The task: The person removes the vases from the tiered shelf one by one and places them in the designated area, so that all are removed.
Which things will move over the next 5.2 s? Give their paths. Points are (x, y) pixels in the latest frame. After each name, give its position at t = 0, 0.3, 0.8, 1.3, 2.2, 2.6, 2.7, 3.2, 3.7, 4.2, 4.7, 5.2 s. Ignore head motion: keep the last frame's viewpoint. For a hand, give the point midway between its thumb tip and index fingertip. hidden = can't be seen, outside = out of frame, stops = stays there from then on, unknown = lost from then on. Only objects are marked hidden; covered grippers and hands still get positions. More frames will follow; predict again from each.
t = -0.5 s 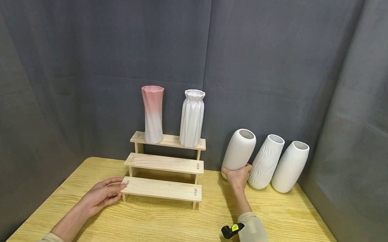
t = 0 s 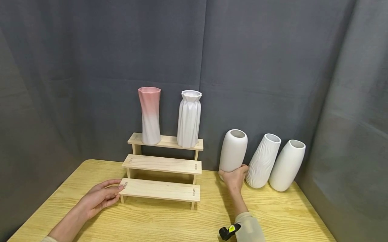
white pleated vase with ruffled rim: (189, 120) (189, 120) (189, 120) (189, 120) (189, 120) (189, 120) (190, 120) (190, 120) (192, 121) (192, 125) (193, 127) (204, 130)
right hand: (230, 165) (230, 165) (238, 149) (237, 138) (200, 132) (194, 132) (193, 133) (190, 135) (190, 137) (191, 140) (191, 141) (195, 146)

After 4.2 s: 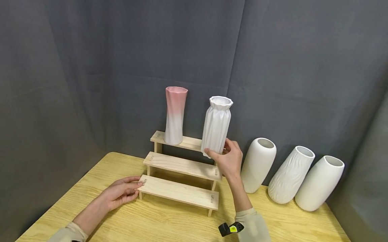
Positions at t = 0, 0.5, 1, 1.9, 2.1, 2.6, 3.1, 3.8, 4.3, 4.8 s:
white pleated vase with ruffled rim: (216, 128) (218, 131) (230, 135) (256, 162) (259, 166) (265, 173) (267, 177) (281, 189) (300, 200) (307, 201)
right hand: (213, 143) (213, 145) (219, 151) (246, 175) (249, 179) (254, 185) (258, 188) (269, 200) (288, 210) (293, 211)

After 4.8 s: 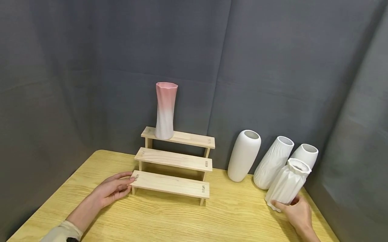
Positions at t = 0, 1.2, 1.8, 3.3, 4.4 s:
right hand: (275, 195) (284, 196) (279, 182) (211, 155) (179, 127)

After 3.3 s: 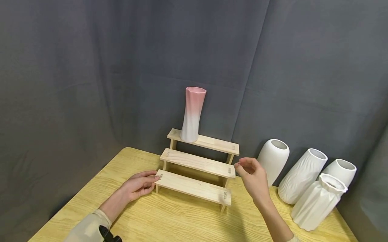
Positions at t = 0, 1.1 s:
right hand: (236, 161) (204, 131)

